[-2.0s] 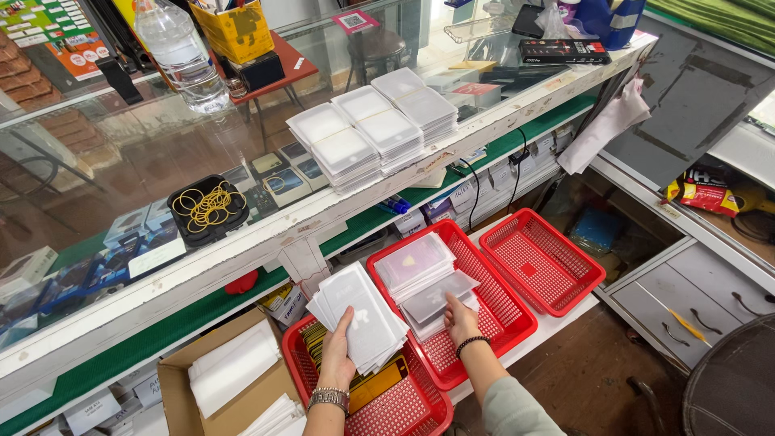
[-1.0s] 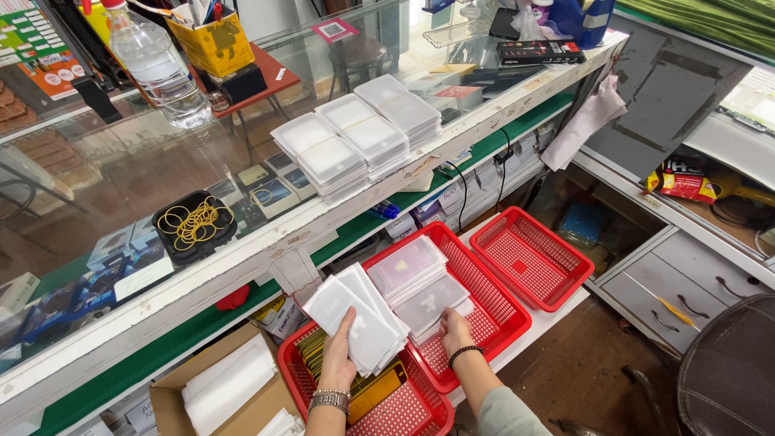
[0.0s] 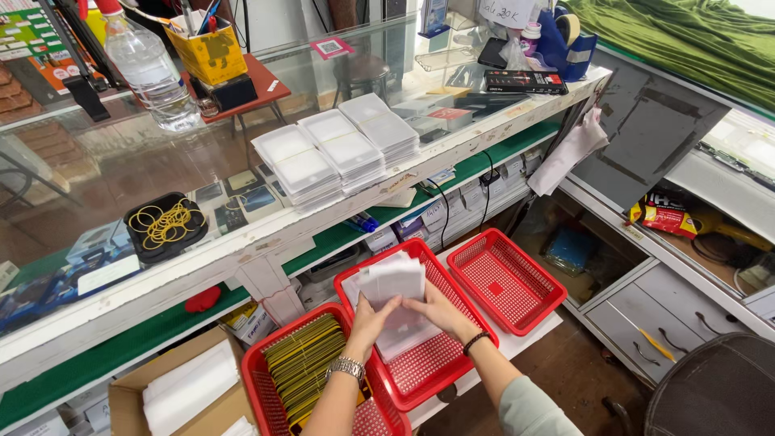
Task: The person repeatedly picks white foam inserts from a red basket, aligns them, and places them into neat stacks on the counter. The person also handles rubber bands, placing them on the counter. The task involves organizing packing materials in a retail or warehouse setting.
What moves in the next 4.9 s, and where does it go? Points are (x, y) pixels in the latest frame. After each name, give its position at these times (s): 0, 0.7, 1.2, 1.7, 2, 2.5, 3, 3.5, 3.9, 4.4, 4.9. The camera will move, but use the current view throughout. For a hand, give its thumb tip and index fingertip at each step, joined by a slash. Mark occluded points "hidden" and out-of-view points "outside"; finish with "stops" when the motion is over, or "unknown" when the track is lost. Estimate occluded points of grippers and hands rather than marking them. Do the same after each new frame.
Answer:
stack of white foam inserts: (390, 282) (403, 302) (401, 301) (364, 299) (334, 314) (317, 328) (327, 328) (359, 323) (369, 324) (382, 347) (397, 267)
yellow rubber band: hidden hidden hidden hidden hidden (266, 191) (351, 286) (414, 277) (393, 294) (380, 323) (396, 264)
left hand: (399, 300)/(377, 282) (400, 318)/(376, 283) (397, 314)/(370, 295) (358, 285)/(350, 282) (325, 299)/(330, 301) (312, 310)/(325, 313) (315, 317)/(332, 312) (347, 310)/(361, 302) (353, 308)/(371, 302) (399, 323)/(392, 290) (383, 258)/(380, 245)
right hand: (404, 303)/(403, 275) (410, 318)/(416, 278) (407, 317)/(405, 294) (374, 313)/(375, 293) (307, 239)/(301, 227) (264, 204)/(267, 195) (352, 283)/(353, 288) (419, 260)/(409, 258) (396, 284)/(383, 271) (370, 303)/(357, 278) (416, 271)/(410, 266)

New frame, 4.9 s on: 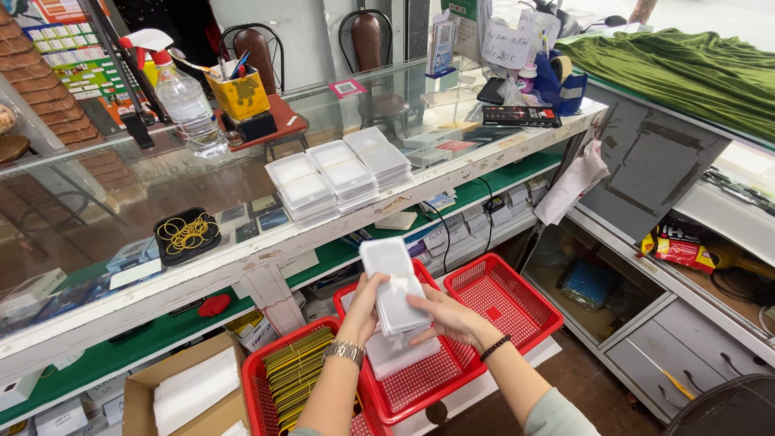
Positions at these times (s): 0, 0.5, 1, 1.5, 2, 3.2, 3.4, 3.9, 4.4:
stack of white foam inserts: (395, 286) (439, 187) (370, 145) (375, 141) stops
stack of white foam inserts: (401, 352) (401, 352) (401, 352) (401, 352) (399, 346) (405, 333) (389, 334) (374, 331) (370, 339)
yellow rubber band: (395, 283) (439, 187) (371, 145) (375, 139) stops
left hand: (385, 278)/(384, 266) (406, 226)/(395, 213) (367, 254)/(366, 248) (387, 344)/(387, 344) (384, 360)/(383, 353) (386, 328)/(405, 329) (385, 339)/(398, 334) (364, 346)/(368, 337) (367, 345)/(367, 339)
right hand: (414, 291)/(411, 287) (448, 211)/(451, 195) (386, 151)/(391, 137) (407, 324)/(417, 312) (414, 342)/(436, 338) (404, 298)/(405, 290) (396, 327)/(412, 306) (415, 318)/(415, 312) (398, 344)/(397, 335)

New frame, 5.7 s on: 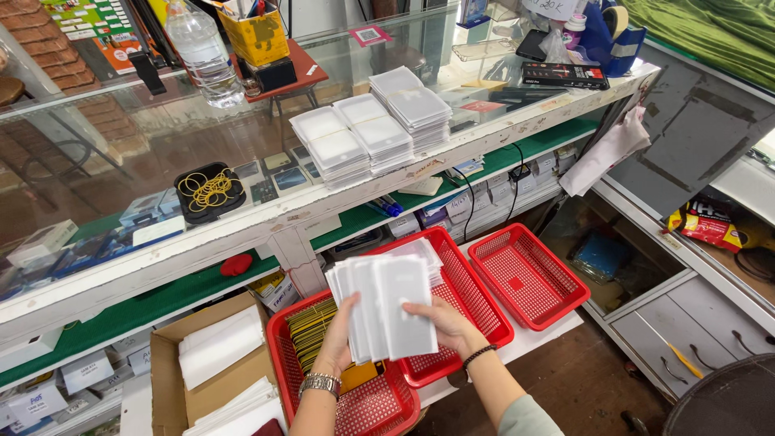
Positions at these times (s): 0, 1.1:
right hand: (408, 305)/(401, 300) (425, 292)/(418, 287)

